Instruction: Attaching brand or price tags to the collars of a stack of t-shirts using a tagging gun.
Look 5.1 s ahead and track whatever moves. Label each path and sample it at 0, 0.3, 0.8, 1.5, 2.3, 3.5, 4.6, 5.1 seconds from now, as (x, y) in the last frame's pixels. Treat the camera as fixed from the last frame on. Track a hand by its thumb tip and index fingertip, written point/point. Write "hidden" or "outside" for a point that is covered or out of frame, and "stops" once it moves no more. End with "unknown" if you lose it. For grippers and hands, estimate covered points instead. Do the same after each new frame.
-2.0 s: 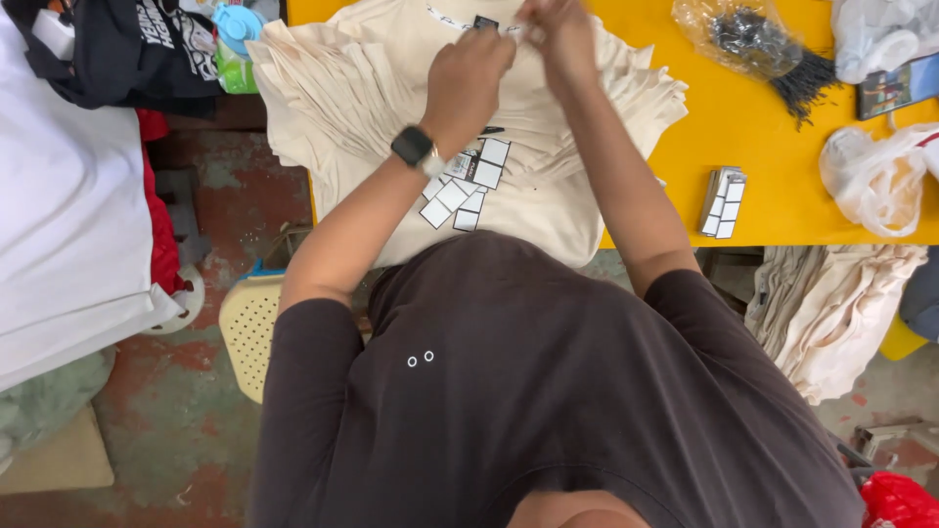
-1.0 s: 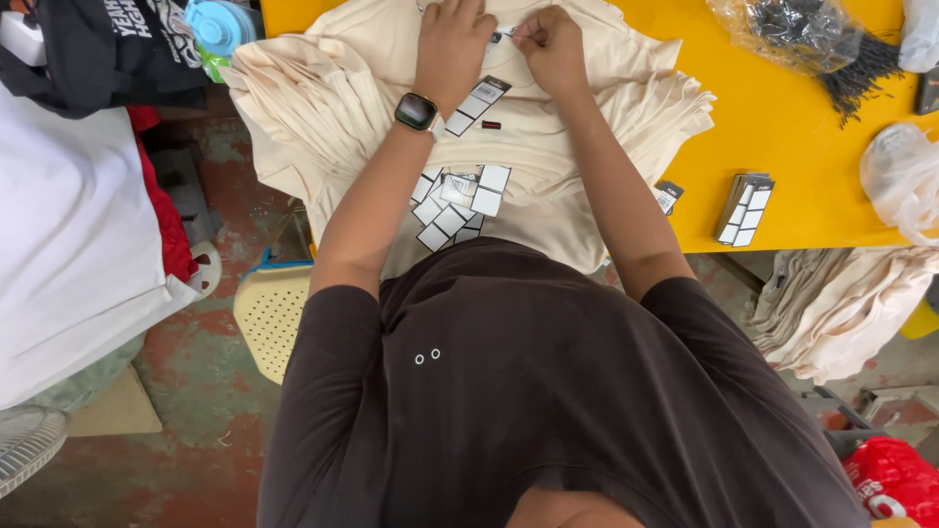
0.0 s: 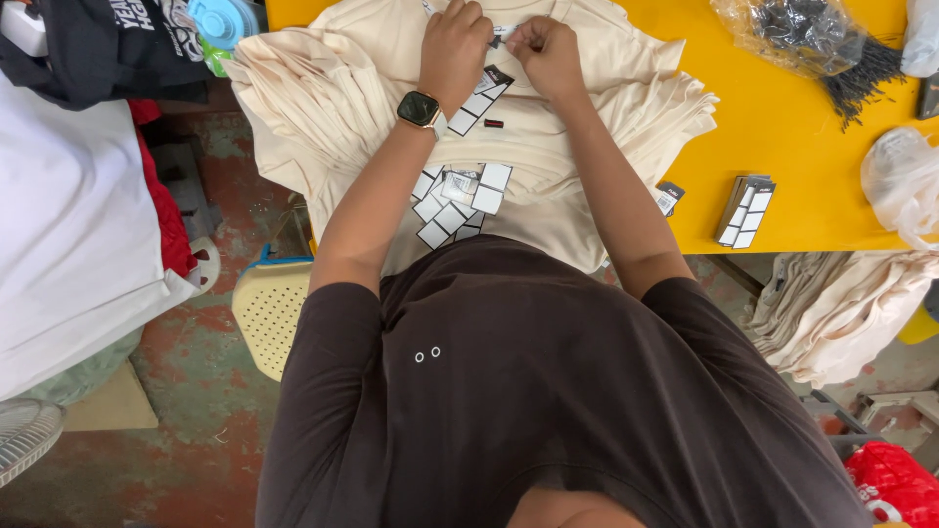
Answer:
cream t-shirt: (521, 103) (522, 103) (524, 105) (524, 108) (518, 114) (518, 114) (496, 107) (493, 109)
left hand: (471, 38)/(483, 44) (478, 39)/(484, 48) (485, 47)/(489, 48) (480, 87)/(481, 82) (478, 71)/(468, 57) (463, 49)/(452, 35) (468, 21)/(461, 17) unknown
right hand: (510, 43)/(513, 46) (501, 51)/(504, 32) (521, 48)/(525, 33) (486, 31)/(477, 25) (467, 12)/(462, 14) (484, 50)/(463, 39) outside unknown

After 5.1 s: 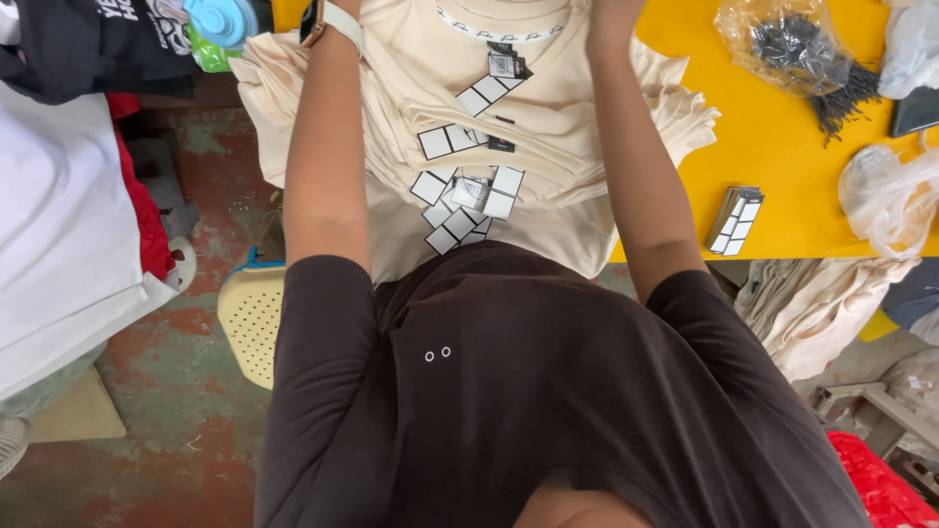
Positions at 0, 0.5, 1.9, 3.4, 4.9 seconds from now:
black and white hang tag: (491, 88) (498, 96) (602, 21) (602, 21) (613, 29)
cream t-shirt: (492, 111) (489, 113) (508, 99) stops

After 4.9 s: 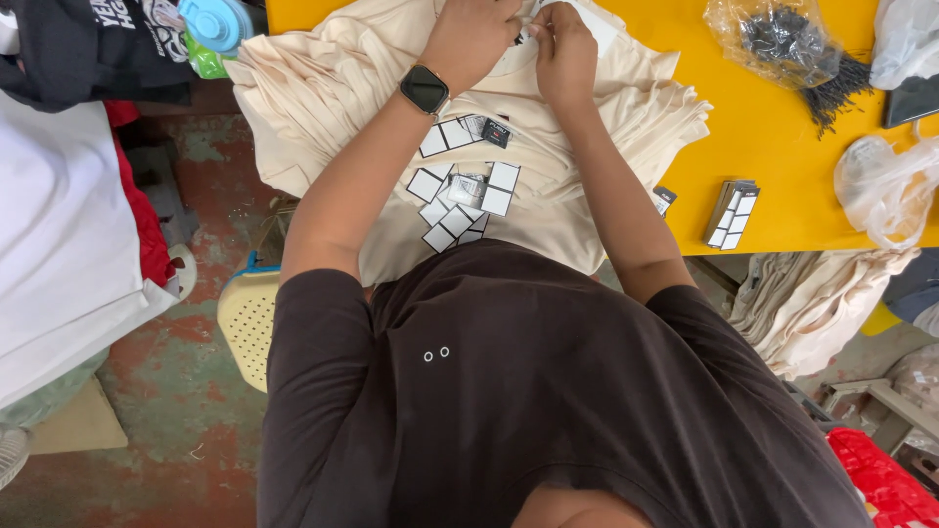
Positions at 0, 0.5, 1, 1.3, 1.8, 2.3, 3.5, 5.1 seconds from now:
black and white hang tag: (599, 26) (559, 28) (574, 43) (544, 207) (546, 251) stops
cream t-shirt: (499, 95) (490, 95) (495, 82) (489, 134) (493, 132) (483, 136) stops
black and white hang tag: hidden hidden hidden hidden hidden hidden (727, 213) (680, 196)
small barcode tag: hidden hidden hidden (665, 208) (665, 208) hidden (635, 186) (688, 193)
right hand: (537, 26)/(541, 30) (569, 34)/outside (587, 53)/(597, 39) (555, 208)/(549, 182) (575, 165)/(565, 141) (562, 86)/(558, 64) (652, 190)/(666, 178) (821, 124)/(829, 116)

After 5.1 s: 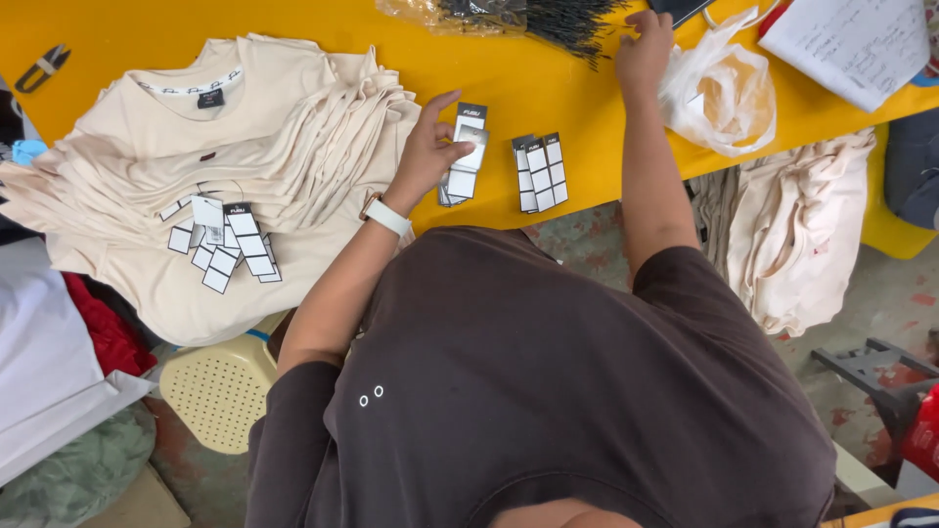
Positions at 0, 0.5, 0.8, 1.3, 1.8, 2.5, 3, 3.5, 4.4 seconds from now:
cream t-shirt: (213, 126) (213, 126) (213, 126) (213, 126) (213, 126) (213, 126) (282, 120) (284, 134) (268, 134)
black and white hang tag: (467, 151) (461, 170) (442, 158) (367, 172) hidden hidden (270, 144) (270, 155) (272, 146)
small barcode tag: (471, 145) (463, 143) (441, 136) (365, 147) hidden hidden hidden hidden hidden
left hand: (473, 144)/(460, 92) (463, 148)/(455, 117) (438, 139)/(427, 115) (354, 154)/(340, 135) (278, 187)/(272, 173) (197, 189)/(208, 180) (266, 122)/(252, 114) (247, 108)/(253, 110) (254, 105)/(256, 109)

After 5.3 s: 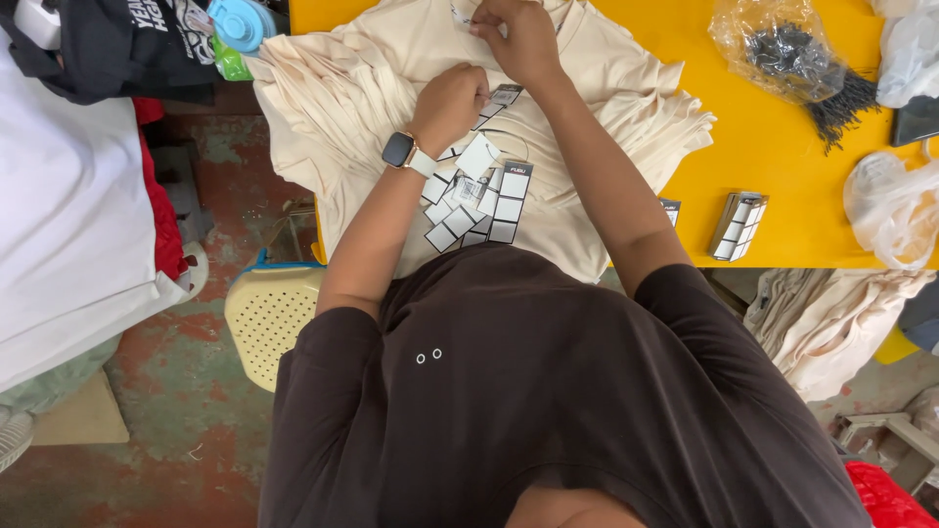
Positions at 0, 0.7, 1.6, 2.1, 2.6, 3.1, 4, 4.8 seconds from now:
cream t-shirt: (499, 76) (501, 113) (501, 113) (506, 90) (516, 72) (508, 128) (513, 105) (513, 105)
black and white hang tag: (497, 103) (477, 93) (472, 111) (480, 72) (477, 75) hidden hidden hidden
left hand: (482, 96)/(479, 103) (475, 68)/(472, 74) (473, 67)/(468, 76) (487, 67)/(459, 62) (460, 27)/(452, 12) (419, 139)/(435, 110) (624, 240)/(640, 236) (668, 203)/(656, 203)
right hand: (474, 26)/(477, 27) (502, 62)/(482, 47) (496, 73)/(461, 61) (557, 28)/outside unknown

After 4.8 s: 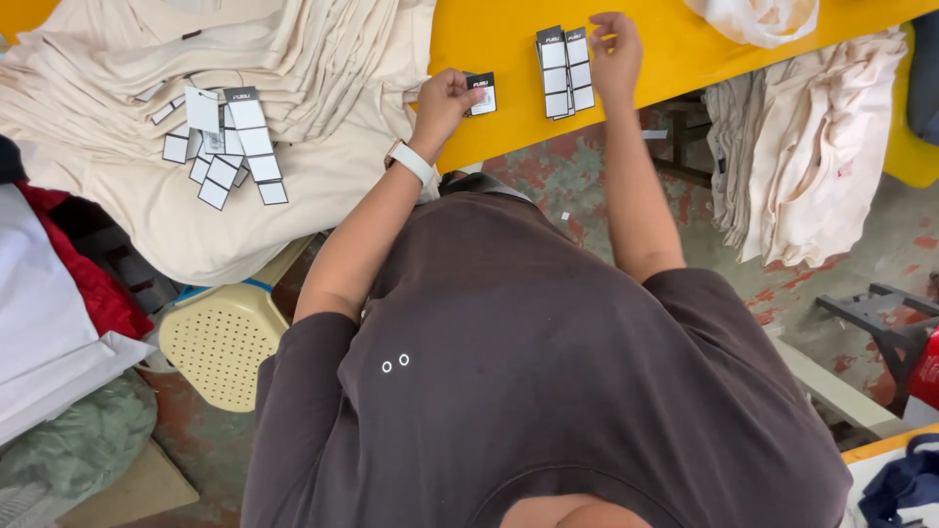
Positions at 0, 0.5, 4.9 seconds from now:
small barcode tag: (480, 94) (489, 95) (432, 48)
black and white hang tag: (580, 69) (624, 36) (438, 76)
left hand: (481, 93)/(463, 97) (490, 93)/(475, 101) (428, 46)/(418, 20)
right hand: (587, 41)/(583, 26) (637, 4)/outside unknown

